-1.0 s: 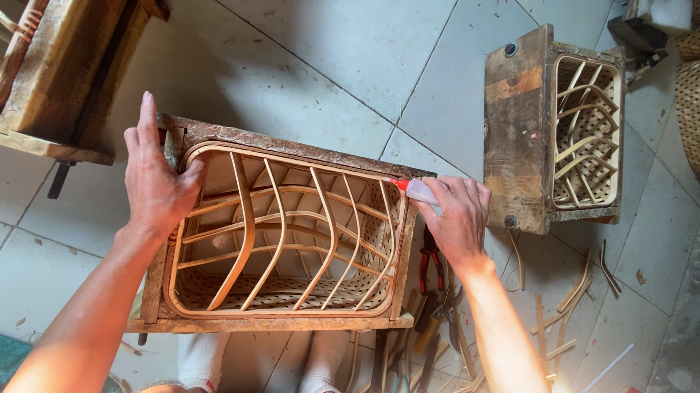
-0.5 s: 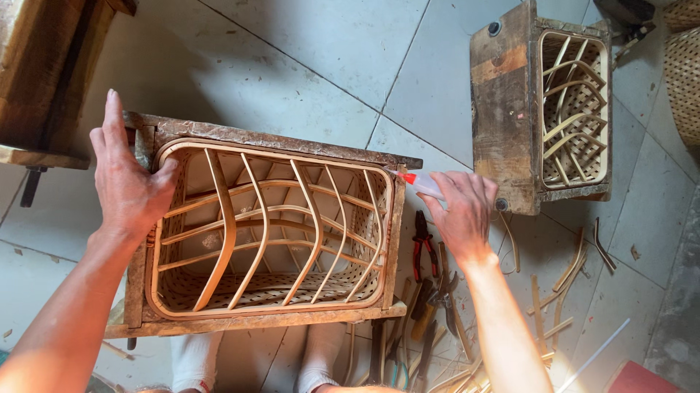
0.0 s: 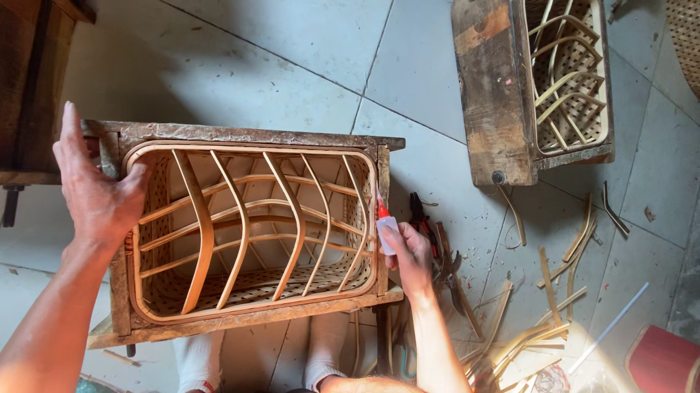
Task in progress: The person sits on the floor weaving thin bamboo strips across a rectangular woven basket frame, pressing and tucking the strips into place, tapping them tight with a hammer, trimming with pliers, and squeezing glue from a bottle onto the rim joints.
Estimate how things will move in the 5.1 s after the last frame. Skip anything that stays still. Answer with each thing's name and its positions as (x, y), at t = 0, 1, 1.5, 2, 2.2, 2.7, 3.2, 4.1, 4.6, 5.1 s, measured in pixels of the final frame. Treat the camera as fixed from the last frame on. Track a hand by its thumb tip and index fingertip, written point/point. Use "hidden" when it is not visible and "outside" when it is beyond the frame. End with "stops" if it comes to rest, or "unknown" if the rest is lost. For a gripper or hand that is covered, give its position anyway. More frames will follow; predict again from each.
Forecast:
small glue bottle with red nozzle: (387, 230) (386, 262) (387, 286) (389, 314) (385, 327) (386, 303) (387, 297) (334, 297) (312, 298) (267, 299)
left hand: (139, 170)/(65, 110) (143, 166)/(63, 111) (141, 164)/(63, 109) (143, 186)/(84, 152) (154, 265)/(141, 249) (178, 331)/(209, 301) (181, 331)/(213, 302) (165, 300)/(133, 252) (168, 295)/(137, 248) (170, 300)/(139, 246)
right hand: (389, 232)/(384, 240) (388, 263)/(385, 273) (387, 285)/(384, 294) (388, 312)/(384, 322) (382, 325)/(382, 330) (391, 315)/(395, 290) (396, 310)/(396, 288) (340, 310)/(337, 287) (314, 308)/(313, 287) (275, 311)/(270, 288)

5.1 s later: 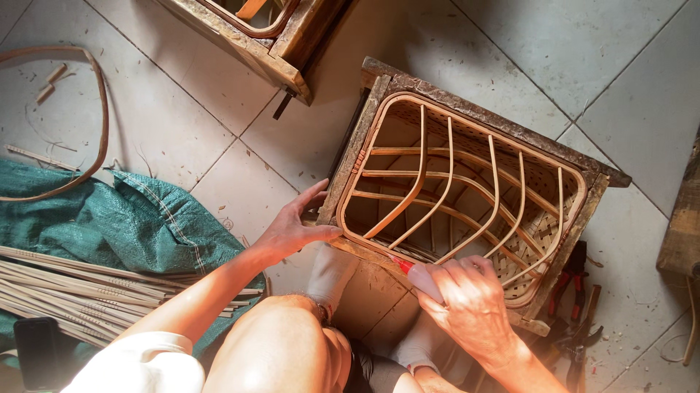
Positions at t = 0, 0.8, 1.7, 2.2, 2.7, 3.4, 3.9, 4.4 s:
small glue bottle with red nozzle: (421, 277) (393, 264) (380, 167) (373, 157) (393, 126) (405, 104) (404, 96) (411, 75)
left hand: (337, 234)/(327, 179) (338, 233)/(329, 180) (338, 214)/(337, 190) (340, 216)/(338, 192) (338, 218)/(338, 194) (334, 219)/(335, 195) stops
right hand: (422, 292)/(430, 269) (394, 272)/(397, 257) (404, 166)/(382, 147) (393, 156)/(374, 141) (413, 120)/(391, 107) (423, 93)/(406, 84) (422, 85)/(408, 75) (430, 64)/(417, 55)

